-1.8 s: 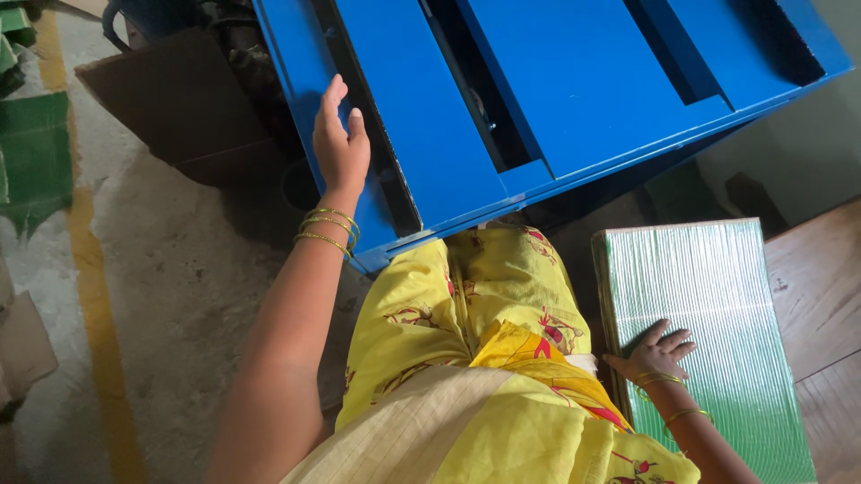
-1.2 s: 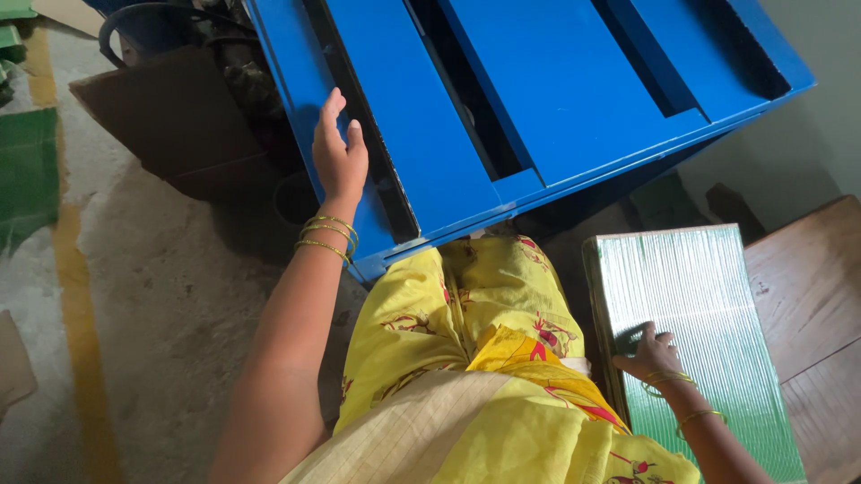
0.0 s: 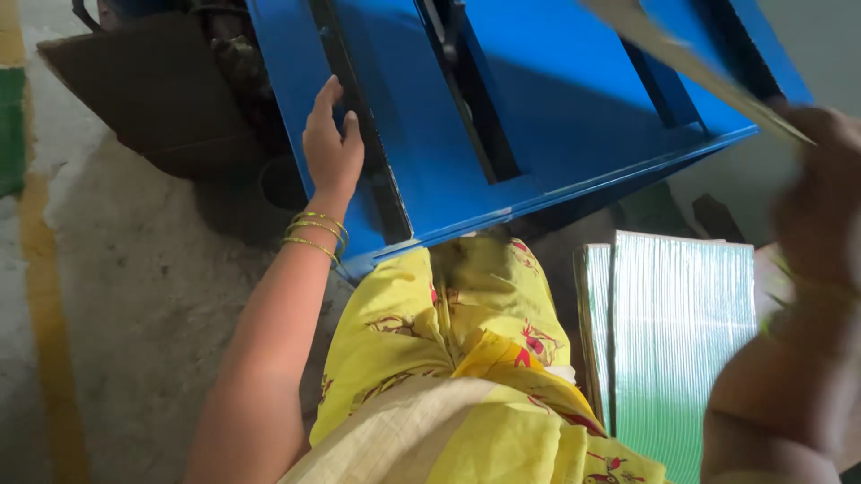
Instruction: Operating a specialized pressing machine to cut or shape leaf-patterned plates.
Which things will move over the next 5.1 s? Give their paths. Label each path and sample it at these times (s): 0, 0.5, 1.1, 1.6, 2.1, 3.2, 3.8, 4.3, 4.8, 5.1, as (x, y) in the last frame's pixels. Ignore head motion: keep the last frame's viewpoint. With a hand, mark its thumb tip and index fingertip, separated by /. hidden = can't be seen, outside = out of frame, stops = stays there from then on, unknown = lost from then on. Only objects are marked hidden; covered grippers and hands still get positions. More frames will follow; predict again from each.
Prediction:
green leaf-patterned sheet: (693, 65) (780, 6) (551, 62) (540, 59) (540, 59) hidden hidden hidden hidden hidden
green leaf-patterned sheet: (679, 356) (679, 356) (679, 356) (679, 356) (679, 356) hidden (627, 205) (633, 218) (709, 212) (679, 105)
left hand: (347, 115)/(330, 76) (351, 119)/(336, 80) (348, 121)/(316, 70) (349, 114)/(320, 72) (360, 110)/(339, 75) (364, 121)/(352, 87) (363, 120)/(349, 87) stops
right hand: (820, 172)/(787, 146) (653, 18)/outside (538, 122)/(503, 91) (594, 214)/(619, 170) (594, 362)/(639, 334) (719, 311)/(736, 294) (532, 247)/(570, 193) (583, 265)/(591, 210) (732, 265)/(699, 236) (824, 210)/(790, 164)

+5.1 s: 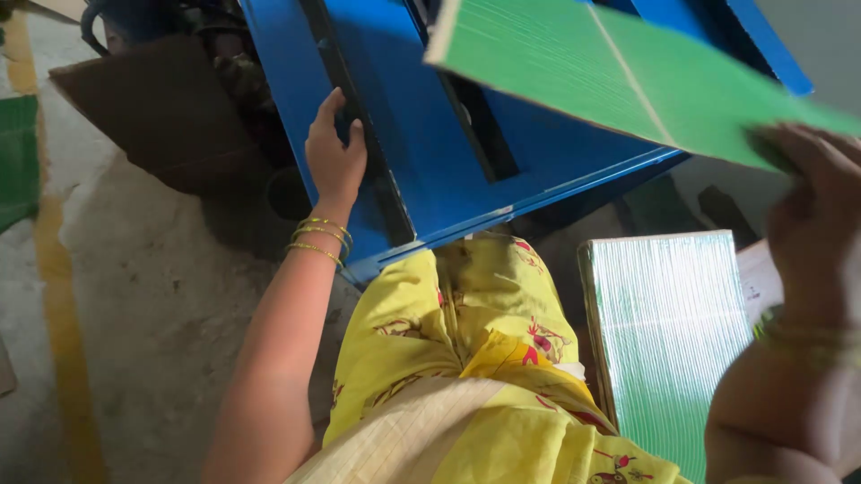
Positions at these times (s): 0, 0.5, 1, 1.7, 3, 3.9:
green leaf-patterned sheet: (646, 83) (545, 8) (536, 69) (545, 78) hidden hidden
green leaf-patterned sheet: (670, 350) (670, 350) (670, 350) (670, 350) hidden (640, 203)
left hand: (355, 123)/(338, 90) (354, 125)/(337, 88) (345, 108)/(326, 82) (345, 111)/(332, 86) (352, 109)/(347, 86) (355, 120)/(346, 101)
right hand: (806, 183)/(769, 140) (561, 26)/(540, 8) (585, 127)/(549, 92) (586, 352)/(640, 315) (851, 318)/(849, 293) (530, 225)/(571, 164)

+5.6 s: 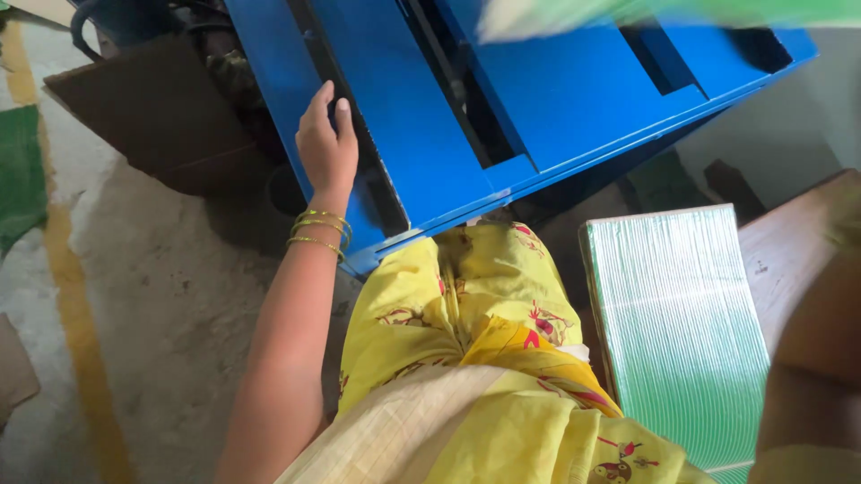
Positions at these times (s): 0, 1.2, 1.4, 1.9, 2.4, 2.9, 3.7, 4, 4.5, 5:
green leaf-patterned sheet: (679, 336) (679, 336) (679, 336) (679, 336) (679, 336) (690, 342) (611, 197) (656, 193) (602, 202) outside
left hand: (343, 102)/(329, 84) (353, 99)/(331, 75) (359, 100)/(339, 80) (353, 97)/(343, 82) (352, 101)/(342, 85) (347, 102)/(342, 87) (344, 105)/(337, 87) (350, 106)/(341, 88) (351, 106)/(341, 90) (333, 96)/(315, 74)

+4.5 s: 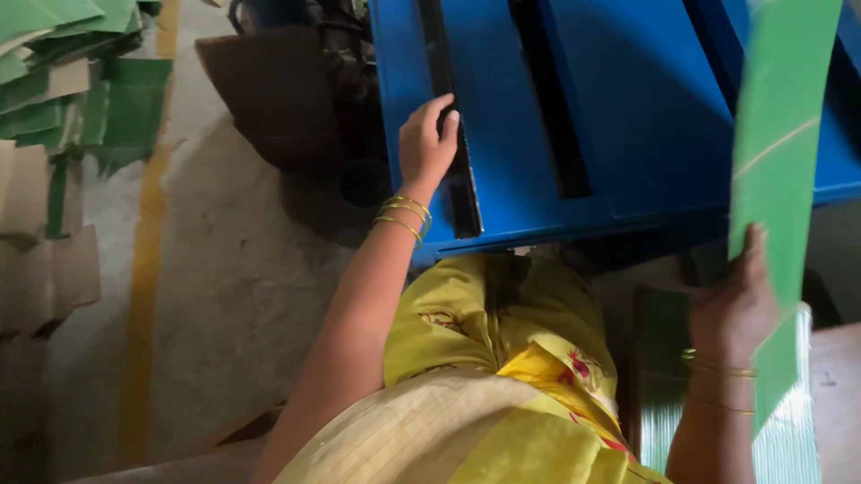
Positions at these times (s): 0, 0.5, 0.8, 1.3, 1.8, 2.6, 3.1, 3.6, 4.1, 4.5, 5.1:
green leaf-patterned sheet: (778, 188) (690, 32) (640, 29) (663, 64) (644, 61) (644, 61) (644, 61) hidden hidden hidden hidden
green leaf-patterned sheet: (666, 397) (666, 397) (666, 397) (666, 397) (666, 397) (666, 397) outside (722, 167) (692, 177) (704, 176) (850, 204)
left hand: (455, 112)/(449, 97) (442, 100)/(431, 79) (440, 97)/(428, 74) (449, 95)/(436, 73) (462, 97)/(445, 77) (457, 100)/(448, 83) (453, 103)/(451, 93) (451, 101)/(450, 91) (452, 102)/(443, 85) stops
right hand: (731, 277)/(761, 226) (820, 92)/(794, 57) (677, 72)/(663, 40) (661, 134)/(658, 106) (613, 373)/(677, 344) (631, 386)/(675, 366) (853, 425)/outside (611, 246)/(684, 189) (591, 281)/(643, 232) (607, 253)/(642, 215) (817, 294)/(816, 254)

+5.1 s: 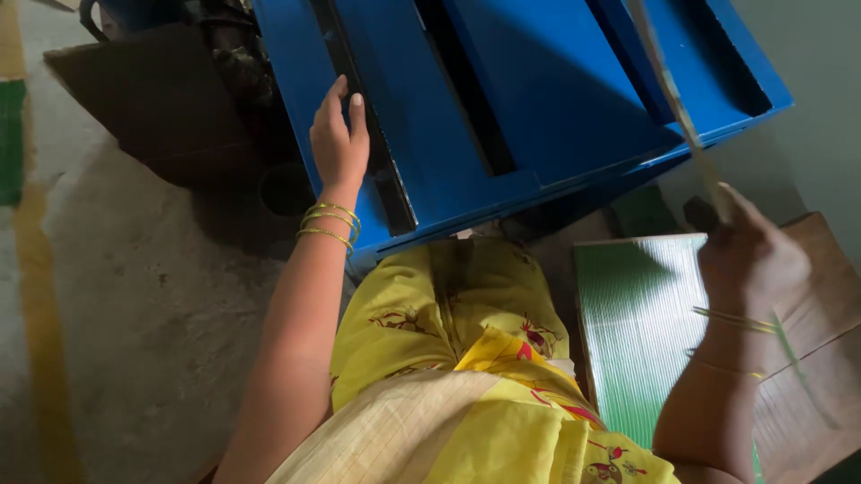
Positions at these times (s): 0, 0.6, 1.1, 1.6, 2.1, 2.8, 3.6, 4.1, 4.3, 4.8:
green leaf-patterned sheet: (700, 155) (627, 4) (541, 23) (558, 63) (521, 65) (521, 65) (521, 65) hidden hidden hidden
green leaf-patterned sheet: (646, 343) (646, 343) (646, 343) (646, 343) (646, 343) (646, 343) (600, 176) (576, 167) (581, 169) (532, 160)
left hand: (356, 96)/(343, 79) (352, 96)/(329, 72) (351, 95)/(323, 67) (348, 93)/(324, 68) (342, 91)/(321, 66) (341, 94)/(335, 75) (345, 98)/(339, 82) (350, 99)/(340, 83) (345, 97)/(340, 79) (346, 103)/(338, 76)
right hand: (717, 228)/(711, 192) (765, 118)/(739, 69) (579, 73)/(547, 47) (600, 116)/(561, 91) (569, 293)/(602, 243) (596, 342)/(615, 313) (526, 244)/(571, 180) (534, 240)/(567, 200) (540, 237)/(560, 194) (495, 249)/(503, 205)

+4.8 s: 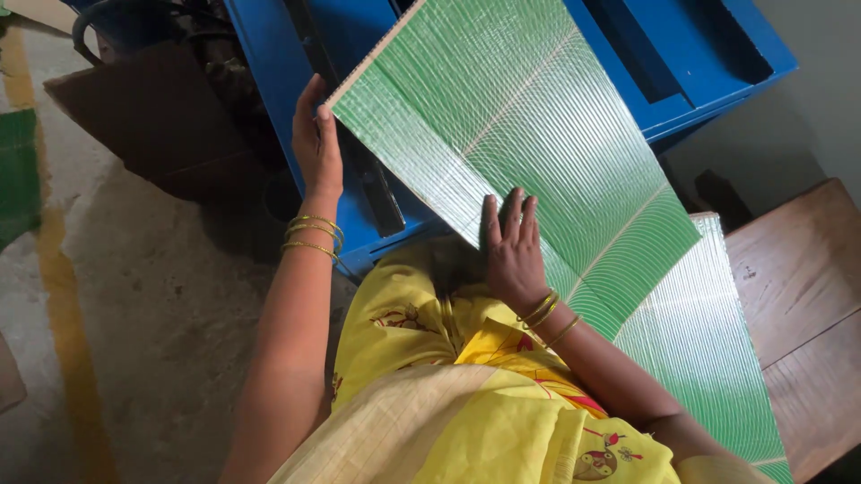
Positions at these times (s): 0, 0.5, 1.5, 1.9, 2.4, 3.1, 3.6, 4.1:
green leaf-patterned sheet: (518, 148) (631, 179) (514, 34) (510, 61) (377, 109) (377, 109) hidden hidden
green leaf-patterned sheet: (700, 350) (700, 350) (700, 350) (700, 350) (700, 350) (688, 322) (732, 189) (553, 192)
left hand: (327, 105)/(318, 79) (324, 101)/(318, 88) (322, 107)/(296, 79) (326, 107)/(298, 79) (286, 83)/(281, 59) (321, 85)/(313, 72) (327, 96)/(312, 72) (330, 104)/(314, 83)
right hand: (492, 240)/(496, 195) (636, 230)/(606, 204) (585, 48)/(553, 32) (566, 95)/(531, 67) (579, 237)/(613, 193) (621, 319)/(630, 286) (644, 236)/(660, 201) (494, 268)/(521, 210)

